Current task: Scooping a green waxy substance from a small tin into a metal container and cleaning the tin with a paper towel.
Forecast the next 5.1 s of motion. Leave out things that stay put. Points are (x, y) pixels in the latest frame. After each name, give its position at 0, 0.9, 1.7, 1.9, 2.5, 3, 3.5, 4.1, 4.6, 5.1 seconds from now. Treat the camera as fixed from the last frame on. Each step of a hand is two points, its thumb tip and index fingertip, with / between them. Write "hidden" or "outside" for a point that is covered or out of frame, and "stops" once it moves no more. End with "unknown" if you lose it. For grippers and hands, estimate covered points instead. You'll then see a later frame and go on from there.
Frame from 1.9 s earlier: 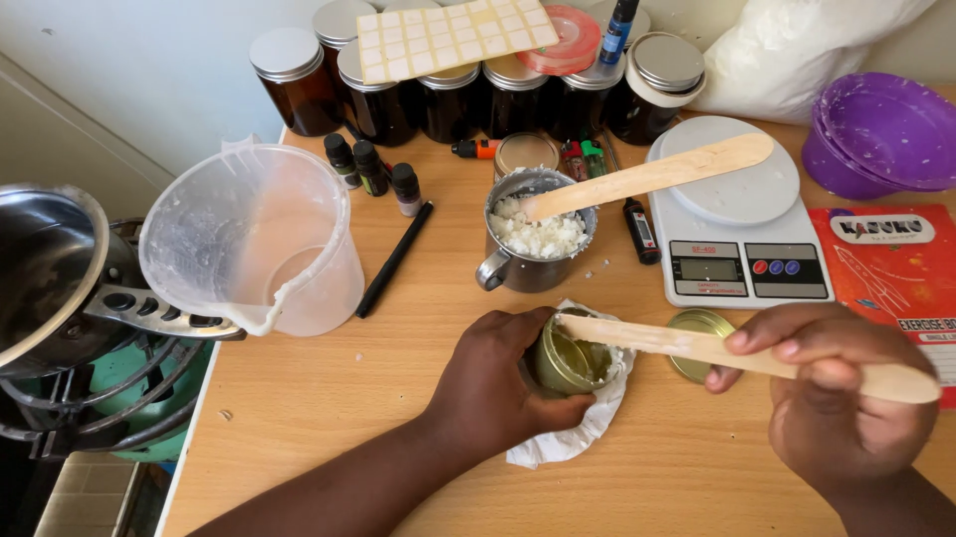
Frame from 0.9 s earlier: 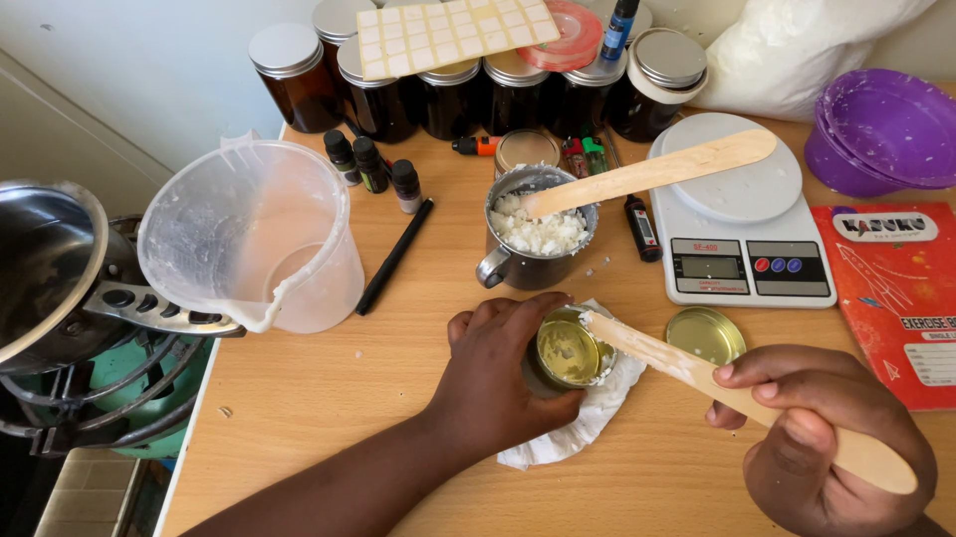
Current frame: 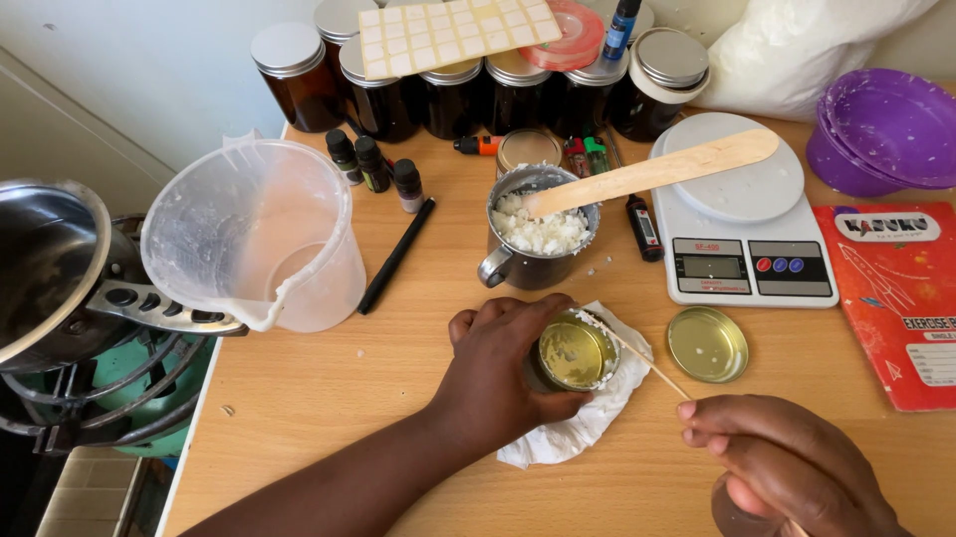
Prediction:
small green-gold metal tin: (575, 354) (572, 352) (574, 356) (575, 359) (580, 359) (578, 360) (579, 363) (579, 362) (580, 364) (586, 374)
flat wooden scraping stick: (675, 389) (673, 403) (668, 397) (682, 399) (683, 406) (679, 395) (661, 418) (689, 404) (692, 410) (757, 407)
crumpled white paper towel: (583, 422) (583, 422) (583, 422) (583, 422) (583, 422) (583, 422) (583, 422) (583, 422) (583, 422) (601, 430)
left hand: (587, 407)/(573, 309) (583, 409)/(571, 311) (576, 414)/(572, 320) (580, 419)/(576, 324) (588, 418)/(571, 321) (587, 422)/(574, 321) (589, 422)/(574, 321) (587, 423)/(573, 319) (588, 423)/(579, 329) (592, 463)/(576, 291)
right hand: (742, 468)/(717, 462) (733, 477)/(718, 466) (724, 494)/(704, 467) (747, 475)/(723, 454) (750, 479)/(715, 463) (745, 481)/(717, 448) (732, 497)/(713, 489) (754, 445)/(722, 416) (763, 449)/(729, 425) (842, 436)/(780, 407)

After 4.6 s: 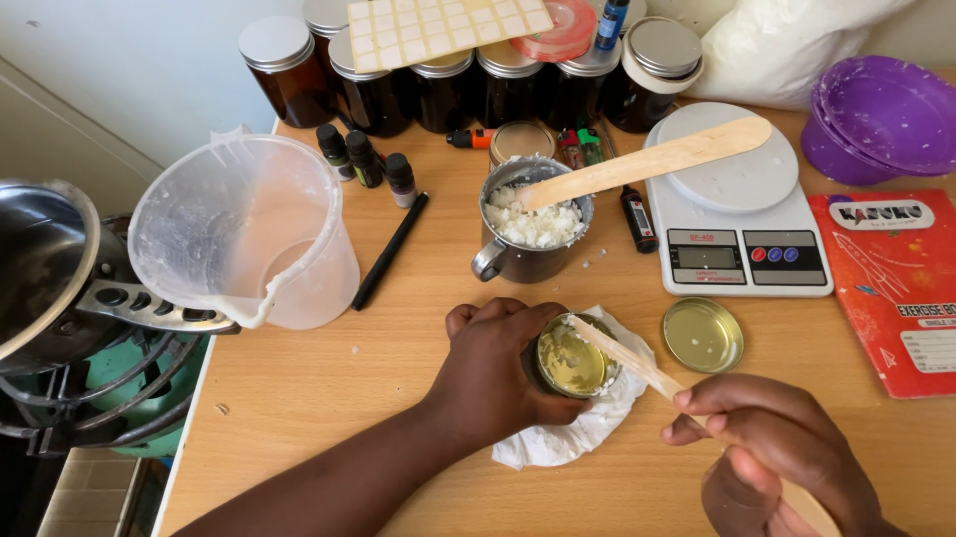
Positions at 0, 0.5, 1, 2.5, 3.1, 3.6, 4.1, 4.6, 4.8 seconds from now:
small green-gold metal tin: (577, 358) (582, 368) (579, 359) (586, 368) (592, 379) (590, 355) (615, 341) (611, 357) (610, 360)
flat wooden scraping stick: (687, 403) (752, 398) (724, 410) (716, 417) (726, 376) (758, 296) (759, 266) (725, 277) (723, 277)
crumpled white paper towel: (580, 425) (597, 424) (589, 427) (594, 432) (590, 442) (596, 447) stops
left hand: (585, 417)/(575, 323) (589, 457)/(571, 285) (595, 419)/(574, 316) (587, 428)/(590, 334) (587, 441)/(594, 339) (602, 418)/(591, 314) (655, 393)/(602, 320) (629, 415)/(626, 333) (626, 423)/(625, 340)
right hand: (758, 441)/(725, 417) (837, 426)/(776, 398) (777, 434)/(738, 407) (768, 440)/(735, 419) (795, 379)/(744, 370) (851, 243)/(795, 239) outside/(846, 164) outside/(833, 210) outside/(832, 208)

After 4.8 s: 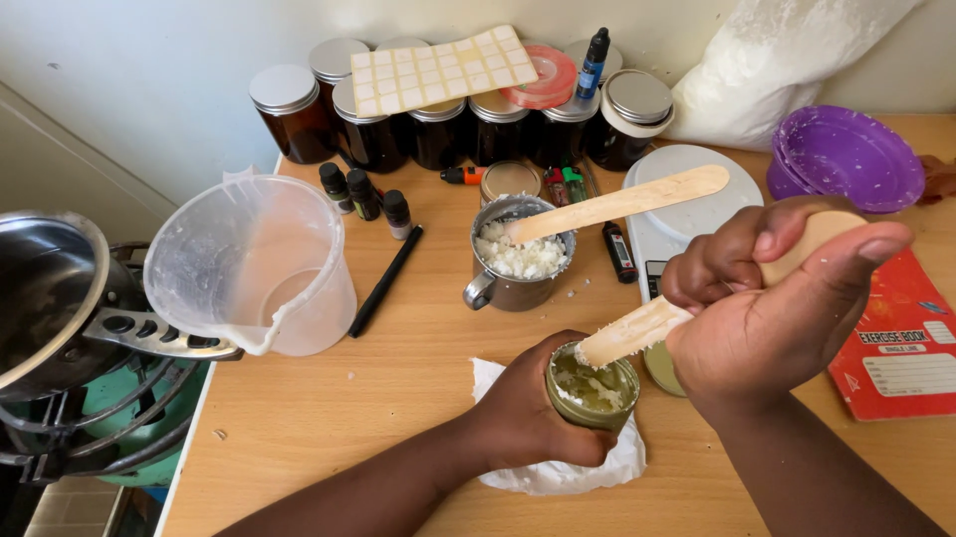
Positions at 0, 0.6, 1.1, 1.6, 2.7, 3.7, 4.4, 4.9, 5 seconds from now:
small green-gold metal tin: (592, 386) (599, 386) (591, 378) (607, 427) (590, 381) (592, 392) (592, 389) (599, 400) (597, 395)
flat wooden scraping stick: (681, 312) (684, 317) (647, 340) (649, 334) (675, 331) (662, 343) (658, 331) (636, 352) (647, 352)
left hand: (606, 446)/(606, 367) (623, 439)/(613, 358) (617, 435)/(606, 362) (613, 490)/(613, 421) (613, 441)/(601, 356) (606, 457)/(614, 365) (609, 451)/(610, 366) (613, 462)/(616, 377) (613, 458)/(618, 374)
right hand: (904, 247)/(771, 253) (900, 238)/(766, 254) (847, 379)/(729, 348) (905, 271)/(764, 289) (901, 302)/(757, 295) (889, 261)/(752, 294) (873, 275)/(763, 277) (823, 252)/(718, 293) (836, 274)/(728, 308)

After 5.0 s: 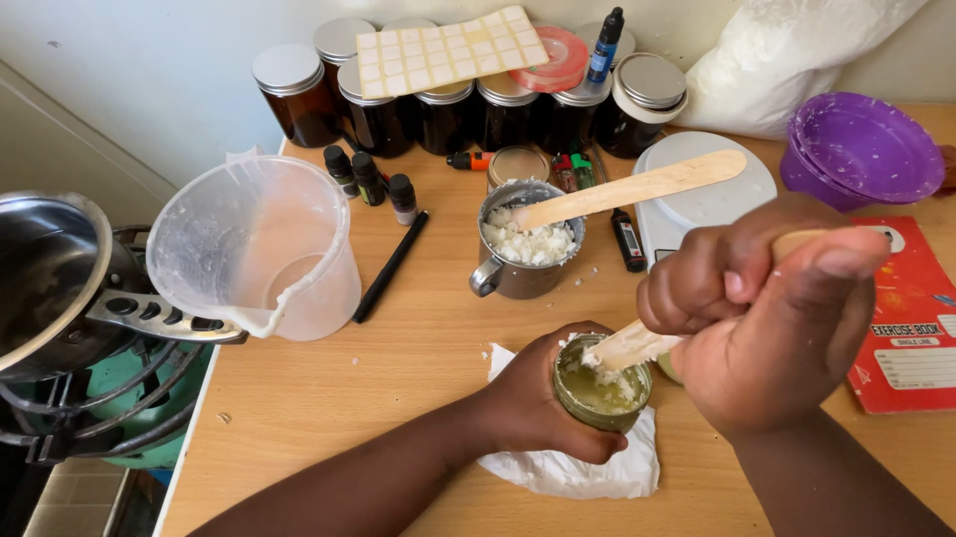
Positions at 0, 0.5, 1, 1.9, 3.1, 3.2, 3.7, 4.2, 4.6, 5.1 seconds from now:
small green-gold metal tin: (600, 383) (601, 393) (607, 376) (606, 371) (589, 349) (591, 363) (590, 387) (604, 383) (592, 371) (587, 364)
flat wooden scraping stick: (657, 337) (626, 344) (730, 315) (730, 257) (672, 325) (665, 333) (688, 327) (728, 315) (684, 333) (703, 330)
left hand: (616, 446)/(622, 362) (610, 459)/(617, 378) (623, 428)/(583, 333) (626, 399)/(598, 304) (605, 407)/(590, 309) (605, 424)/(604, 329) (609, 455)/(618, 361) (615, 455)/(603, 347) (618, 440)/(626, 350) (622, 424)/(609, 340)
right hand: (863, 255)/(741, 293) (876, 370)/(736, 355) (942, 203)/(884, 236) (947, 158)/(856, 191) outside/(842, 364) outside/(842, 364) outside/(856, 304) (953, 244)/(902, 266) outside/(827, 333) (885, 278)/(876, 285)

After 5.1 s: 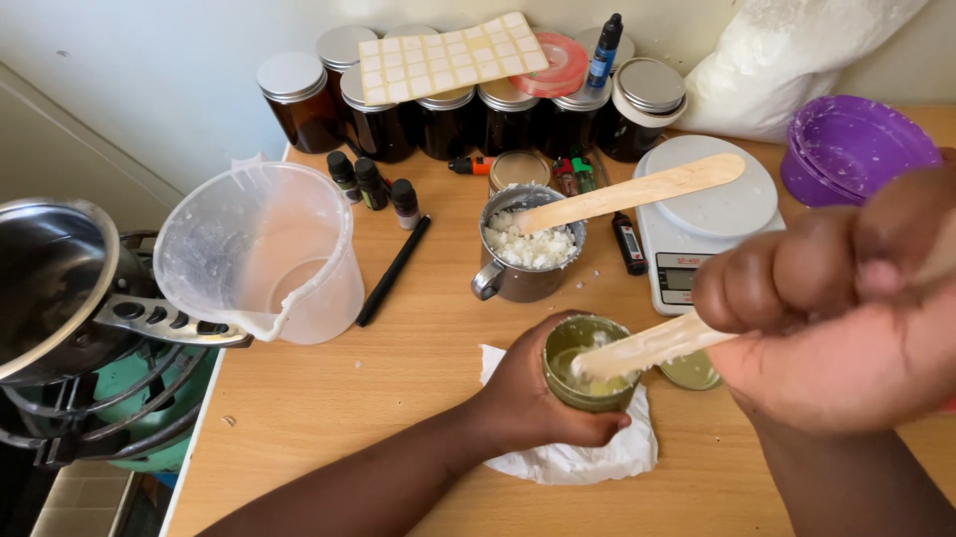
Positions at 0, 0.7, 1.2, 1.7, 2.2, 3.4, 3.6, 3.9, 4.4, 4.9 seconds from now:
small green-gold metal tin: (590, 364) (616, 414) (590, 415) (579, 343) (572, 328) (578, 347) stops
flat wooden scraping stick: (702, 328) (650, 391) (853, 428) (610, 351) (683, 331) (682, 411) (670, 411) (680, 410) (681, 412) (673, 410)
left hand: (625, 424)/(612, 340) (626, 483)/(641, 387) (620, 479)/(633, 381) (608, 389)/(582, 312) (606, 373)/(569, 303) (595, 393)/(579, 306) (600, 386)/(583, 311) (593, 389)/(576, 302) stops
right hand: (880, 276)/(872, 283) outside/(829, 348) outside/(766, 484) (722, 364)/(690, 388) (701, 288)/(695, 335) (682, 446)/(684, 432) (660, 450)/(662, 424) (681, 447)/(684, 433) (678, 448)/(684, 433) (669, 441)/(676, 429)

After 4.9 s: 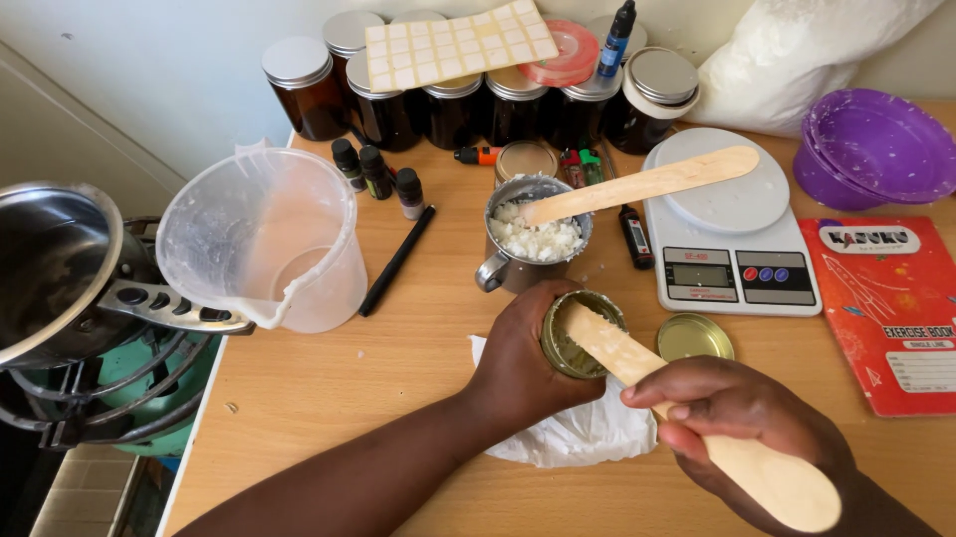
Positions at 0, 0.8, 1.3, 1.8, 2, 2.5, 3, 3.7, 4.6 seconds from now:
small green-gold metal tin: (583, 336) (581, 337) (582, 334) (583, 333) (582, 334) (577, 331) (578, 331) (592, 351) (592, 356)
flat wooden scraping stick: (680, 403) (682, 407) (684, 397) (663, 403) (652, 405) (661, 394) (663, 381) (656, 402) (765, 356)
left hand: (602, 381)/(582, 294) (599, 382)/(582, 297) (601, 379)/(579, 290) (596, 373)/(577, 289) (597, 366)/(579, 293) (601, 364)/(575, 287) (600, 358)/(578, 288) (613, 379)/(595, 301) (623, 392)/(604, 306)
right hand: (675, 434)/(682, 422) (680, 443)/(684, 426) (680, 428)/(683, 404) (665, 470)/(673, 423) (641, 483)/(656, 469) (662, 471)/(678, 451) (689, 484)/(679, 430) (657, 479)/(680, 470) (797, 326)/(763, 333)

